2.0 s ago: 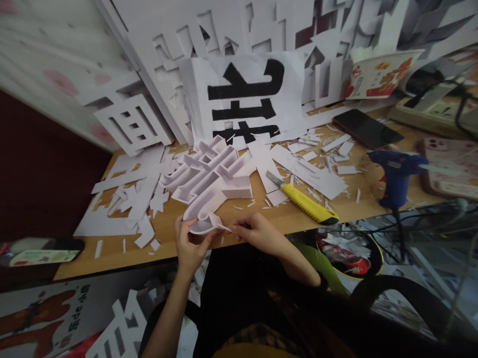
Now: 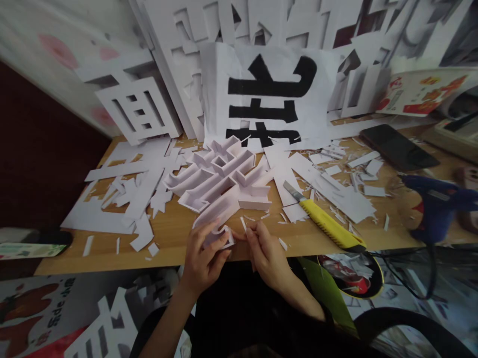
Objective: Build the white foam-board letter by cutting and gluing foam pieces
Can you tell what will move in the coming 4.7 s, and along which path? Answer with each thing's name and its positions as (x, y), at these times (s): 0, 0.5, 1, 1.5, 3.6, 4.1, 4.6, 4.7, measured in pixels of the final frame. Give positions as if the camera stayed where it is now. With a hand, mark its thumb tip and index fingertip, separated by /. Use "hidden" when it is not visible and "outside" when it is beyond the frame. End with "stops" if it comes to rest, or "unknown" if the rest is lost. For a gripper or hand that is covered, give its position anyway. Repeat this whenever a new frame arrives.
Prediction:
white 3D foam-board letter: (220, 185) (219, 183) (215, 186) (212, 186) (215, 189) (216, 189) (211, 191) (210, 191)
left hand: (224, 248)/(230, 235) (222, 243)/(229, 234) (230, 245)/(223, 224) (230, 240)/(225, 225) stops

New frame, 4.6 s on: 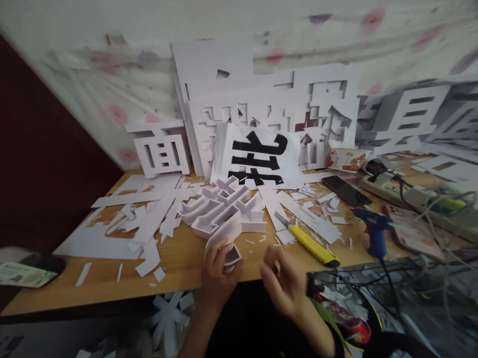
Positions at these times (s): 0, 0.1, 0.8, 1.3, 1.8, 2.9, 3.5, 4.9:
white 3D foam-board letter: (223, 214) (222, 214) (222, 213) (222, 211) (221, 210) (210, 210) stops
yellow utility knife: (308, 242) (308, 242) (308, 242) (308, 242) (308, 242) (307, 231) (294, 222) (298, 226)
small squarish white foam piece: (286, 237) (286, 237) (286, 237) (286, 237) (286, 237) (286, 237) (286, 237) (217, 223)
left hand: (239, 256)/(233, 245) (239, 257)/(233, 244) (238, 256)/(234, 242) (240, 256)/(234, 241) (239, 254)/(236, 241) (190, 248)/(190, 237) (181, 259)/(184, 238) (229, 229)/(225, 218)

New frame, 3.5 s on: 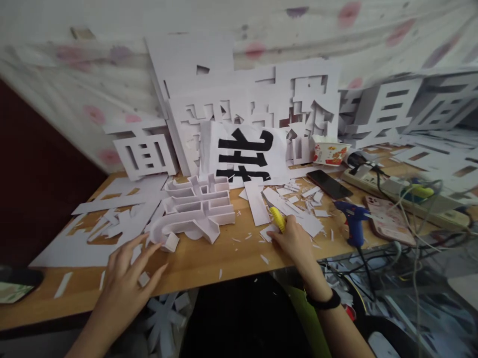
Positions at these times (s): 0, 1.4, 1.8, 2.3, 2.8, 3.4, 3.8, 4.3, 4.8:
yellow utility knife: (279, 218) (280, 222) (280, 224) (279, 224) (280, 224) (280, 224) (281, 226) (282, 227) (302, 223)
small squarish white foam piece: (267, 233) (202, 224) (203, 227) (202, 226) (204, 225) (204, 227) (206, 231) (213, 234) (250, 239)
left hand: (161, 263)/(164, 242) (212, 229)/(208, 218) (214, 230)/(208, 219) (212, 232)/(205, 216) (211, 231)/(206, 215) (212, 233)/(211, 213) (211, 233)/(212, 217) (214, 232)/(220, 221) (251, 230)/(250, 230)
right hand: (271, 231)/(281, 225) (262, 227)/(270, 234) (263, 228)/(270, 235) (262, 229)/(270, 234) (263, 230)/(270, 234) (263, 229)/(269, 235) (265, 229)/(270, 235) (267, 229)/(270, 235) (288, 218)/(290, 227)

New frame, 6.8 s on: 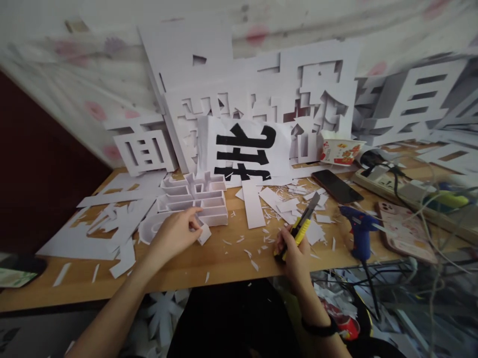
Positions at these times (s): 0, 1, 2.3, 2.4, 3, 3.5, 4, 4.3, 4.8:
yellow utility knife: (300, 229) (298, 228) (298, 227) (287, 219) (280, 226) stops
blue hot glue gun: (360, 228) (360, 228) (360, 228) (360, 228) (360, 228) (381, 231) (304, 287) (284, 293) (280, 290)
rectangular white foam strip: (196, 220) (197, 224) (198, 222) (197, 222) (198, 225) (222, 266) (238, 254) stops
left hand: (196, 229)/(204, 212) (198, 231)/(203, 215) (197, 231)/(202, 211) (197, 231)/(202, 212) (196, 229)/(202, 214) (210, 269)/(215, 267) (221, 259)/(224, 260) stops
right hand: (281, 227)/(285, 233) (280, 227)/(285, 234) (281, 227)/(285, 226) (279, 225)/(287, 218) (352, 234)/(383, 239) (356, 222)/(358, 235) (310, 288)/(282, 295) (275, 290)/(271, 309) (269, 287)/(271, 304)

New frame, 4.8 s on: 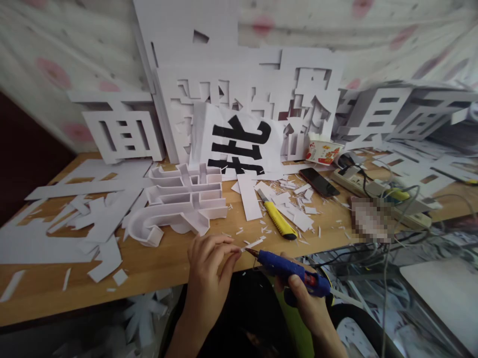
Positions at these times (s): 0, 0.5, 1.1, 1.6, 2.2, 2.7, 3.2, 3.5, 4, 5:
blue hot glue gun: (291, 273) (293, 271) (298, 268) (303, 266) (307, 270) (305, 271) (306, 270) (305, 271) (301, 265) (298, 267)
rectangular white foam strip: (252, 245) (253, 243) (249, 244) (248, 245) (245, 250) (244, 251) (243, 247) (242, 244) (249, 221) (254, 228)
left hand: (234, 250)/(239, 250) (235, 250)/(240, 249) (232, 250)/(238, 250) (230, 251)/(235, 252) (233, 251)/(226, 252) (234, 251)/(226, 251) (233, 249)/(225, 247) (232, 248)/(225, 246) (244, 230)/(234, 228) (248, 235)/(240, 232)
right hand: (285, 272)/(281, 286) (284, 270)/(281, 278) (289, 262)/(287, 282) (295, 259)/(291, 278) (316, 258)/(290, 284) (317, 258)/(288, 288) (310, 257)/(292, 288) (310, 256)/(290, 289) (303, 258)/(277, 272) (305, 258)/(281, 282)

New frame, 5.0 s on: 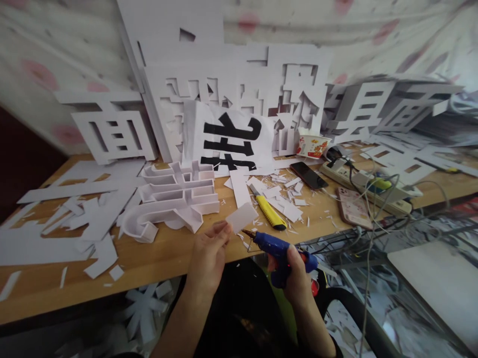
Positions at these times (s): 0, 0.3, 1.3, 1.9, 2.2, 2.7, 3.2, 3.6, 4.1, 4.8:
blue hot glue gun: (283, 253) (284, 252) (298, 248) (314, 229) (336, 202) (327, 205) stops
rectangular white foam strip: (240, 218) (240, 218) (240, 225) (238, 231) (217, 231) (195, 207) (193, 207) (193, 210) stops
left hand: (234, 224)/(229, 223) (231, 225)/(226, 225) (233, 232)/(227, 233) (225, 236)/(220, 234) (205, 234)/(200, 233) (188, 205)/(179, 207) (200, 213)/(200, 216) (198, 217)/(200, 218) (197, 218)/(197, 220) (196, 218)/(195, 220)
right hand: (288, 243)/(269, 268) (291, 242)/(272, 265) (300, 237)/(280, 253) (316, 219)/(302, 231) (321, 195)/(323, 209) (322, 221)/(334, 217) (254, 225)/(258, 216) (251, 226)/(255, 219) (252, 226)/(255, 222) (253, 226)/(255, 224)

